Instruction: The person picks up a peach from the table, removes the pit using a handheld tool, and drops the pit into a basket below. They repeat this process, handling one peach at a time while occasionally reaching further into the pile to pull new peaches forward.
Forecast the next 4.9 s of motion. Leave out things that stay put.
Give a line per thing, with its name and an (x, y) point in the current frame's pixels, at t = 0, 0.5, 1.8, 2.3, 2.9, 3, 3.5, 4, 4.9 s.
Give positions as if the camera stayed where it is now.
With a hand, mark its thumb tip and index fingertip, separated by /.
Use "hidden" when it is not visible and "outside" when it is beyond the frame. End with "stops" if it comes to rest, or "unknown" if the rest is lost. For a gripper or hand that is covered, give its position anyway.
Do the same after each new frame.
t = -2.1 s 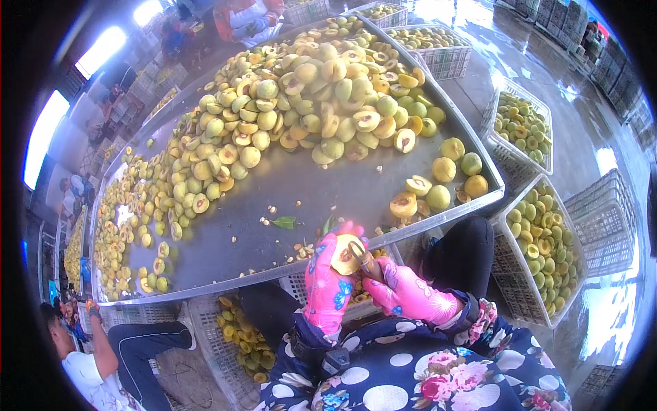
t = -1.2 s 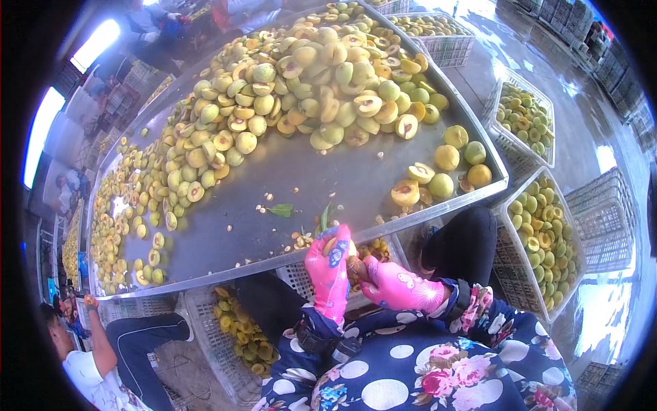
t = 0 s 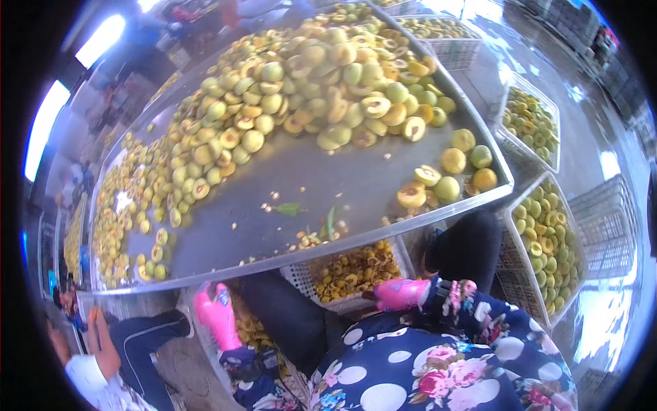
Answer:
wooden-handled pitting tool: (370, 296) (395, 281) (385, 262) (377, 267) (368, 271) (364, 270) (366, 276) (370, 283) (422, 277)
yellow peach half: (412, 195) (419, 193) (358, 250) (365, 255) (356, 257) (355, 258) (356, 263) (330, 261) hidden
left hand: (217, 287)/(205, 283) (422, 193)/(405, 182) (331, 231)/(358, 219) (353, 237)/(358, 231) (349, 238)/(349, 235) (348, 240)/(345, 237) (355, 246)/(355, 243) (313, 243)/(326, 236) (433, 179)/(419, 162)
right hand: (377, 307)/(383, 300) (402, 297)/(406, 289) (387, 285)/(392, 272) (379, 286)/(387, 277) (373, 282)/(367, 279) (374, 282)/(368, 276) (371, 293)/(373, 294) (382, 302)/(392, 308) (425, 292)/(422, 292)

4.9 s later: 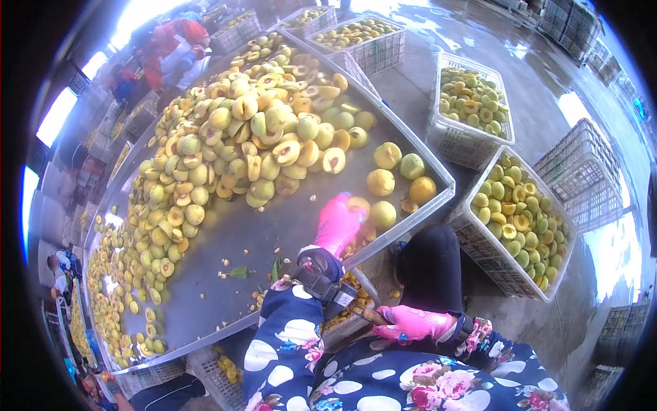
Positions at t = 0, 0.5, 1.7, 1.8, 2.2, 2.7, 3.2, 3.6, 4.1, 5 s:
wooden-handled pitting tool: (370, 314) (360, 291) (321, 313) (322, 309) (316, 311) (309, 307) (305, 310) (301, 329) (298, 337) (343, 312)
yellow peach half: (356, 209) (318, 257) (295, 315) (295, 314) (291, 312) (286, 309) (283, 307) (291, 314) (274, 312) hidden
left hand: (361, 210)/(345, 195) (313, 252)/(317, 238) (281, 297)/(297, 284) (282, 297)/(293, 286) (282, 295)/(290, 287) (272, 296)/(282, 286) (273, 293)/(281, 284) (284, 295)/(297, 290) (257, 293)/(272, 284) (258, 165)/(241, 152)
right hand: (374, 330)/(376, 327) (359, 312)/(356, 306) (331, 329)/(327, 319) (333, 324)/(331, 314) (323, 329)/(324, 313) (316, 321)/(314, 310) (315, 326)/(313, 313) (307, 342)/(326, 347) (312, 352)/(319, 361) (344, 325)/(358, 321)

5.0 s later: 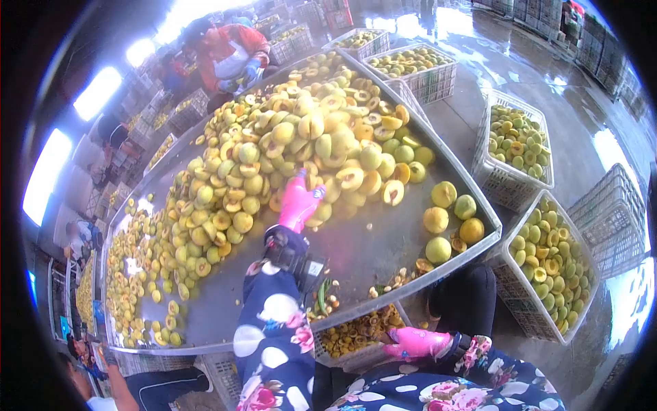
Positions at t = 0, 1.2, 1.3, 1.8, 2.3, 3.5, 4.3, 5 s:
wooden-handled pitting tool: (383, 337) (361, 314) (358, 318) (348, 338) (346, 341) (343, 344) (341, 351) (350, 355)
yellow peach half: (308, 179) (334, 309) (328, 313) (320, 330) (326, 333) (329, 331) (334, 336) (344, 342)
left hand: (321, 187)/(303, 171) (310, 317)/(333, 294) (301, 317)/(326, 296) (290, 321)/(320, 305) (302, 322)/(324, 309) (320, 322)/(318, 313) (327, 327)/(326, 320) (340, 334)/(341, 325)
right hand: (383, 350)/(395, 347) (352, 331)/(347, 315) (348, 336)/(345, 320) (354, 357)/(357, 342) (352, 359)/(351, 344) (345, 356)/(351, 346) (348, 368)/(354, 370) (359, 372)/(369, 370)

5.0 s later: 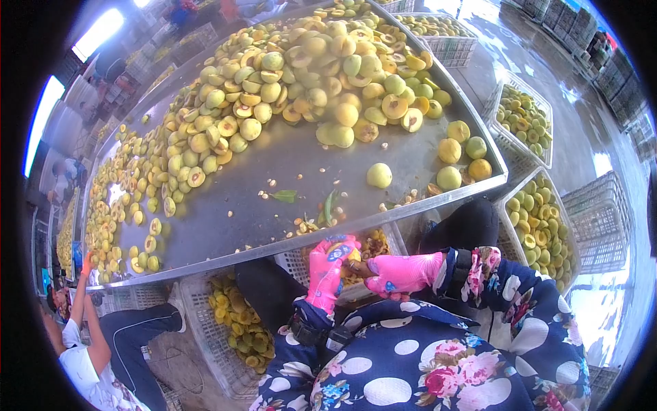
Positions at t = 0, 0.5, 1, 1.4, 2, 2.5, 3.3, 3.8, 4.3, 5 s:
wooden-handled pitting tool: (358, 268) (347, 268) (338, 271) (357, 274) (386, 257) (393, 243) (377, 243) (366, 249) (362, 254) (360, 258)
yellow peach half: (351, 256) (340, 250) (331, 248) (262, 265) hidden hidden hidden hidden hidden hidden
yellow peach half: (326, 134) (326, 134) (326, 134) (326, 134) (336, 130) (325, 170) (348, 235) (347, 243) stops
left hand: (348, 245)/(349, 236) (326, 239)/(328, 227) (309, 238)/(315, 224) (240, 254)/(247, 242) (346, 143)/(351, 127) (315, 145)/(342, 149) (333, 221)/(353, 204) (324, 223)/(347, 214) (327, 228)/(344, 219) (332, 227)/(349, 224)
right hand: (367, 289)/(377, 289) (350, 287)/(366, 293) (341, 287)/(362, 299) (364, 293)/(370, 295) (385, 272)/(390, 273) (396, 259)/(389, 260) (377, 262)/(377, 267) (370, 264)/(364, 267) (364, 276)/(358, 258) (365, 281)/(363, 283)

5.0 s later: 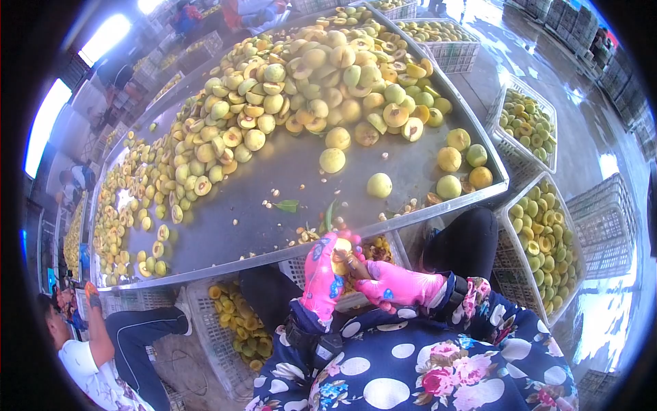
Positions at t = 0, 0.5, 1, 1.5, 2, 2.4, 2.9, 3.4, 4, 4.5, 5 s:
wooden-handled pitting tool: (356, 267) (348, 265) (350, 265) (384, 273) (408, 257) (380, 259) (390, 256) (397, 245) (361, 269) (354, 269) (353, 268)
yellow peach half: (342, 254) (340, 251) (259, 264) hidden hidden hidden hidden hidden hidden hidden hidden
pale green peach half: (379, 185) (379, 185) (379, 185) (379, 185) (361, 204) (315, 249) hidden hidden hidden hidden hidden
yellow peach half: (332, 160) (332, 160) (332, 160) (332, 160) (332, 160) (332, 160) (332, 160) (358, 209) (316, 260) (327, 262) (333, 261)
left hand: (330, 236)/(346, 234) (320, 236)/(338, 226) (258, 253)/(254, 244) (365, 195)/(363, 169) (347, 176)/(376, 182) (305, 234)/(317, 221) (315, 178)/(304, 160) (345, 194)/(359, 185) (290, 248)/(322, 237) (305, 248)/(329, 234) (311, 246)/(333, 234)
right hand: (360, 289)/(359, 291) (353, 279)/(371, 294) (352, 287)/(355, 295) (387, 289)/(393, 292) (407, 273)/(403, 274) (376, 278)/(379, 278) (389, 272)/(389, 272) (397, 263)/(396, 261) (361, 289)/(360, 284) (355, 289)/(356, 286) (354, 287)/(356, 289)

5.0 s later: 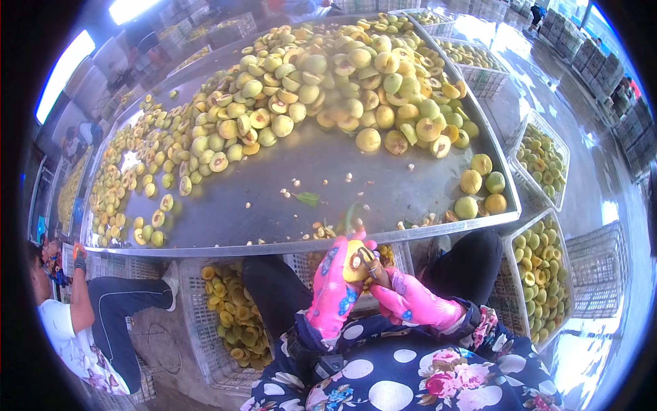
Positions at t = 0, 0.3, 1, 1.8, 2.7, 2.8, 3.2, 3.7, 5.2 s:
wooden-handled pitting tool: (376, 270) (373, 271) (369, 271) (364, 271) (371, 280) (371, 281) (378, 278) (376, 276) (405, 248)
yellow peach half: (369, 140) (369, 140) (369, 140) (369, 140) (369, 140) (369, 140) (369, 140) (369, 140) (360, 179)
left hand: (339, 243)/(360, 234) (341, 242)/(362, 239) (346, 240)/(362, 238) (334, 242)/(353, 232) (353, 248)/(367, 247) (354, 247)/(367, 244) (357, 245)/(370, 243) (346, 245)/(365, 238) (341, 158)/(368, 159)
right hand: (375, 290)/(375, 291) (373, 292)/(373, 291) (372, 288)/(379, 280) (366, 288)/(370, 271) (377, 296)/(380, 289) (376, 299)/(380, 295) (380, 297)/(385, 299) (377, 288)/(394, 304) (403, 263)/(396, 264)

